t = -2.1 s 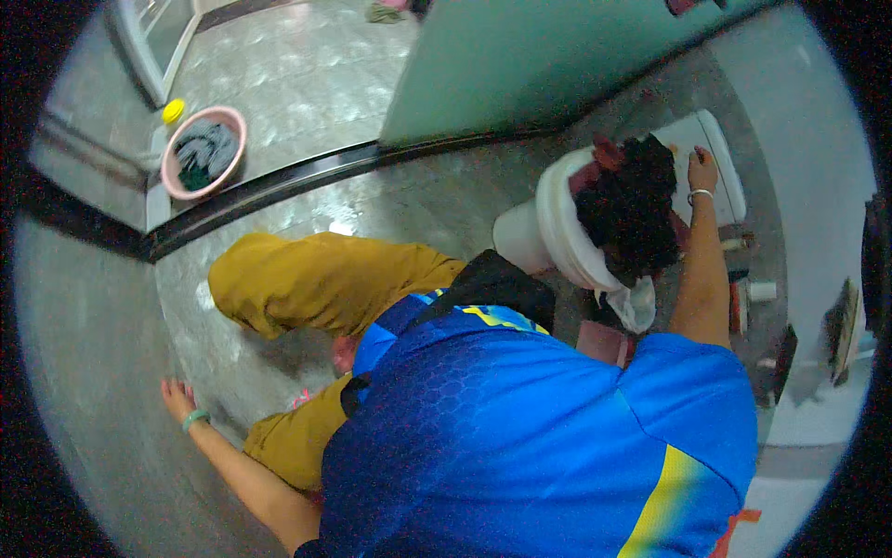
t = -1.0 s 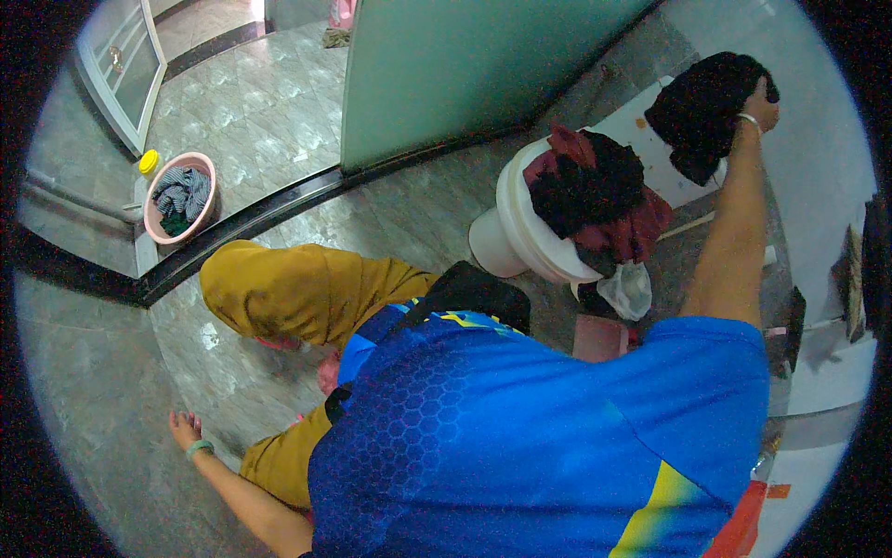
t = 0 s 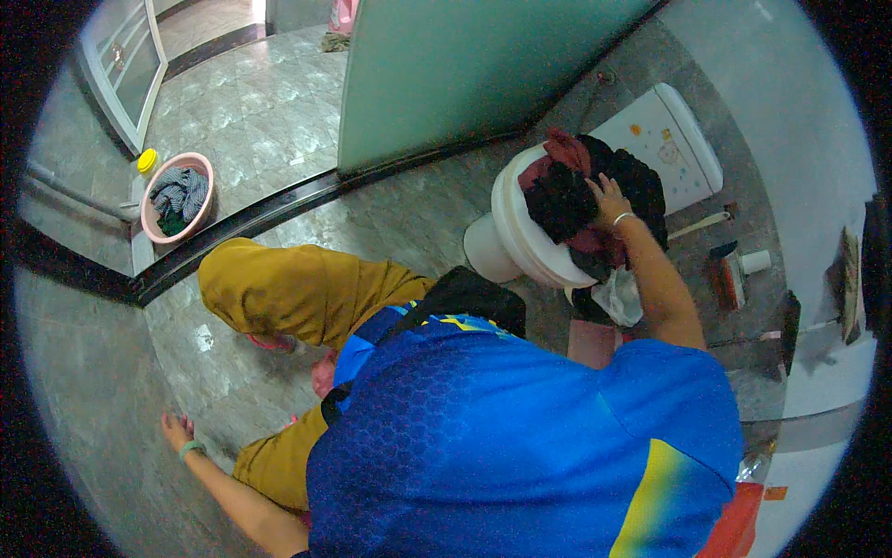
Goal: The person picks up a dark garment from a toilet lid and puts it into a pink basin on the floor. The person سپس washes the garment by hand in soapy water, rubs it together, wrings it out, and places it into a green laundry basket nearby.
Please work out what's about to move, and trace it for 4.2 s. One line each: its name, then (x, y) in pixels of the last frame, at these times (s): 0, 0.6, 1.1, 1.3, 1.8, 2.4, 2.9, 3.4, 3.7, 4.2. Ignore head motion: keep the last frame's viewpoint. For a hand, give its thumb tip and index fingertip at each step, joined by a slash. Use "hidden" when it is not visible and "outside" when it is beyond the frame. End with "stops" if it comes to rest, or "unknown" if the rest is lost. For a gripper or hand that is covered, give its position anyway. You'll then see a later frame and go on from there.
long black garment: (563, 202) (672, 68) hidden (73, 432) (258, 534) (421, 518) (346, 521) (306, 529) stops
dark pink plastic basin: hidden hidden outside outside outside outside outside outside outside (309, 534)
left hand: (171, 410)/(165, 409) (169, 411)/(160, 409) (112, 302)/(73, 275) (124, 496)/(94, 482) (275, 540)/(262, 549) (440, 516)/(429, 515) (374, 535)/(362, 532) (337, 477)/(342, 480) (363, 508)/(367, 506) (408, 535)/(407, 530)
right hand: (600, 220)/(592, 180) (710, 63)/(716, 67) unknown

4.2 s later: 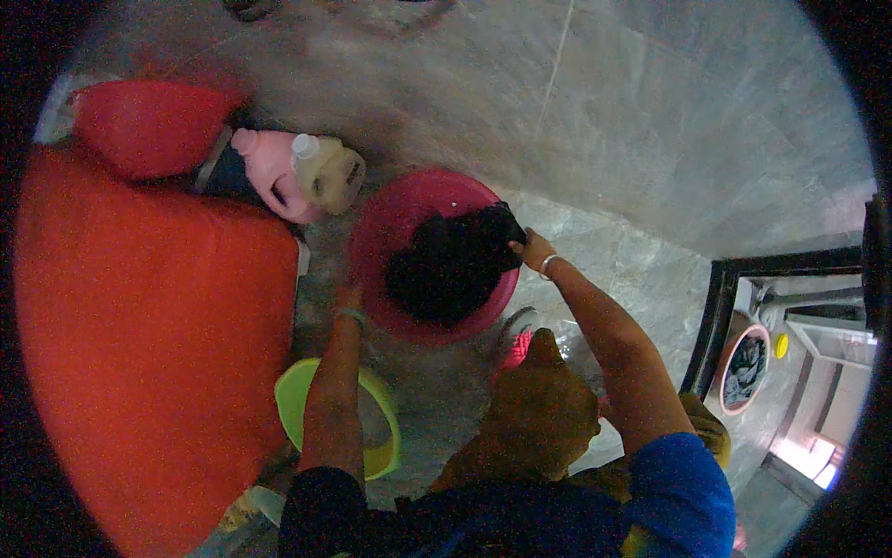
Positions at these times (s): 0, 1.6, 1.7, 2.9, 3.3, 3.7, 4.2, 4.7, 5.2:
long black garment: (452, 262) (678, 435) (681, 450) (631, 375) (661, 394) (685, 450) (650, 373) (659, 376) (699, 444)
dark pink plastic basin: (438, 255) (633, 374) stops
left hand: (341, 273)/(346, 270) (588, 315)/(587, 292) (624, 317)/(619, 288) (588, 341)/(596, 330) (618, 328)/(601, 313) (640, 361)/(641, 361) (586, 384)/(606, 361) (610, 335)/(605, 316) (609, 383)/(611, 370)
right hand: (513, 245)/(526, 227) (660, 407)/(668, 399) (657, 412)/(666, 402) (613, 352)/(613, 346) (637, 345)/(641, 341) (622, 417)/(626, 414) (601, 376)/(622, 361) (636, 350)/(641, 341) (654, 420)/(664, 405)

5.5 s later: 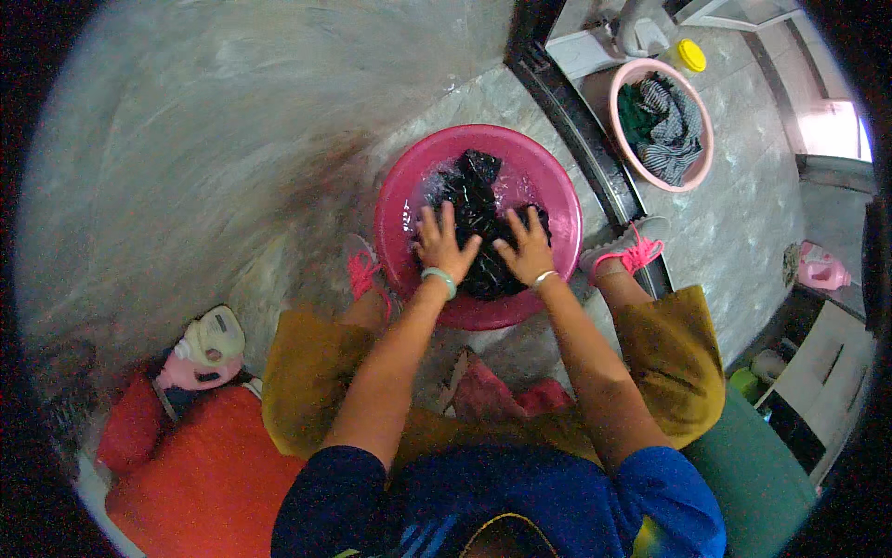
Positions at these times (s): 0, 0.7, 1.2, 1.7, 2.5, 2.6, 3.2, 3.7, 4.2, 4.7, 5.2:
long black garment: (482, 232) (470, 222) (488, 231) (484, 232) (490, 234) (492, 241) (557, 501) (469, 247) (481, 243) (485, 227) outside
left hand: (469, 241)/(447, 209) (480, 197)/(467, 192) (453, 259)/(446, 248) (484, 230)/(486, 210) (460, 221)/(459, 198) (447, 207)/(452, 184) unknown
right hand: (501, 247)/(513, 215) (483, 193)/(495, 185) (534, 262)/(527, 252) (496, 230)/(503, 210) (547, 237)/(532, 210) (553, 213)/(544, 194) unknown

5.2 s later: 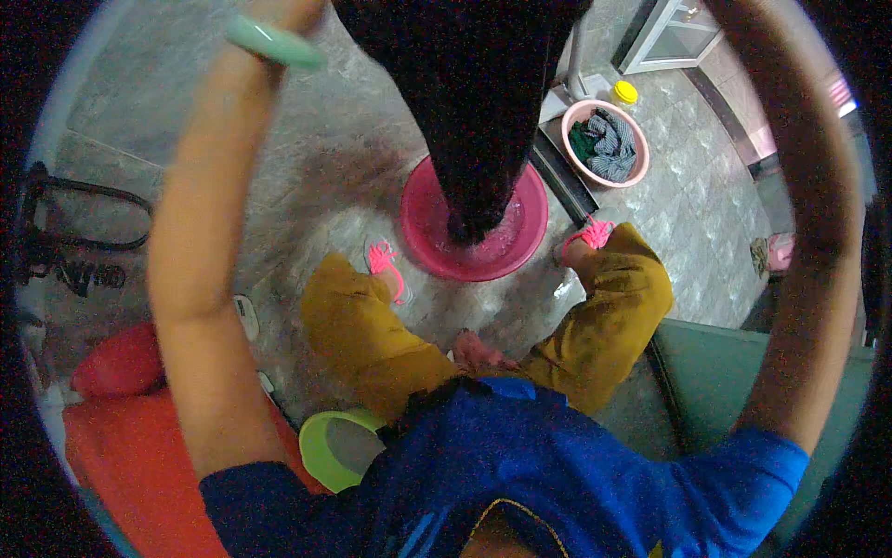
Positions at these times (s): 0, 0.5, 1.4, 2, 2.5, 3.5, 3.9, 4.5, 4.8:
long black garment: (471, 86) (469, 67) (458, 233) (446, 132) (437, 58) (447, 203) (463, 157) (476, 181) (452, 184)
left hand: outside outside (447, 222)/(451, 214) (425, 160)/(390, 122) (462, 121)/(444, 103) (461, 167)/(451, 130) (425, 63)/(422, 77) (427, 146)/(461, 149) (436, 125)/(451, 129)
right hand: outside (496, 10)/outside (470, 219)/(475, 205) (421, 66)/(439, 62) unknown

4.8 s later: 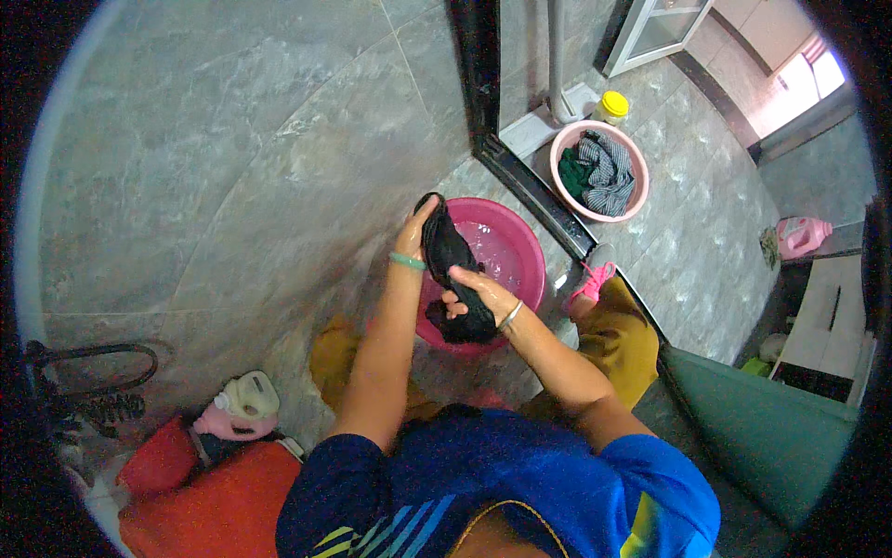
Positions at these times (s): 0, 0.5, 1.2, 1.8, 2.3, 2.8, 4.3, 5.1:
long black garment: (452, 268) (498, 296) (463, 288) (483, 296) (484, 315) (451, 292) (467, 349) (481, 298)
left hand: (427, 200)/(445, 199) (446, 240)/(437, 228) (426, 213)/(452, 192) (464, 247)/(459, 237) (454, 273)/(451, 262) (428, 248)/(405, 217) (450, 306)/(466, 286) (476, 251)/(459, 191)
right hand: (458, 268)/(452, 279) (434, 303)/(460, 267) (466, 263)/(451, 281) (434, 295)/(443, 281) (429, 313)/(443, 294) (422, 299)/(427, 290) (483, 329)/(474, 346) (463, 334)/(470, 269)

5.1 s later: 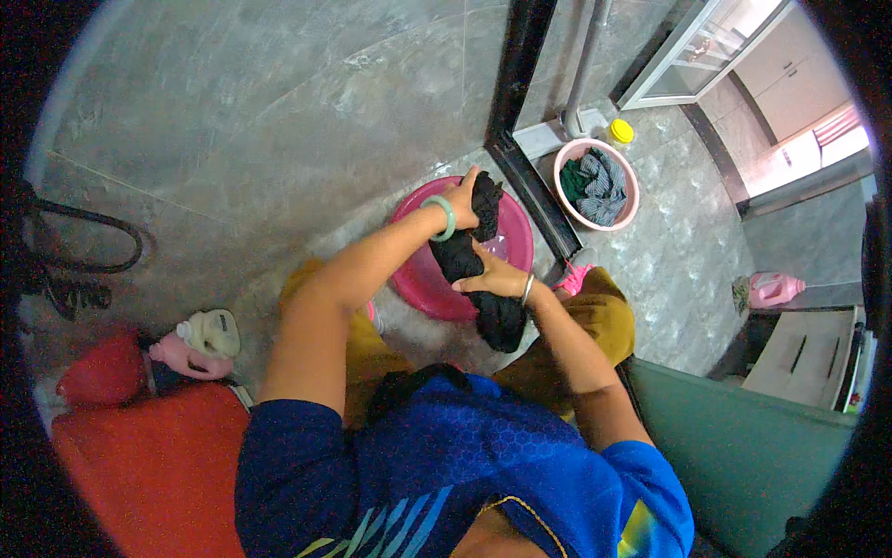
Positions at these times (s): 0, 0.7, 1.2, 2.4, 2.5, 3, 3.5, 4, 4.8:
long black garment: (471, 262) (470, 275) (470, 259) (491, 265) (494, 274) (495, 333) (503, 285) stops
left hand: (473, 221)/(468, 165) (437, 209)/(453, 210) (461, 195)/(460, 191) (460, 207)/(467, 205) (465, 216)/(471, 213) (472, 277)/(471, 254) (427, 194)/(504, 184) (467, 206)/(459, 198) (469, 227)/(462, 225)
right hand: (453, 287)/(467, 232) (507, 248)/(484, 258) (465, 274)/(473, 270) (515, 233)/(479, 250) (512, 234)/(477, 248) (462, 264)/(453, 259) (503, 218)/(473, 225) (486, 232)/(457, 254) (445, 279)/(444, 264)

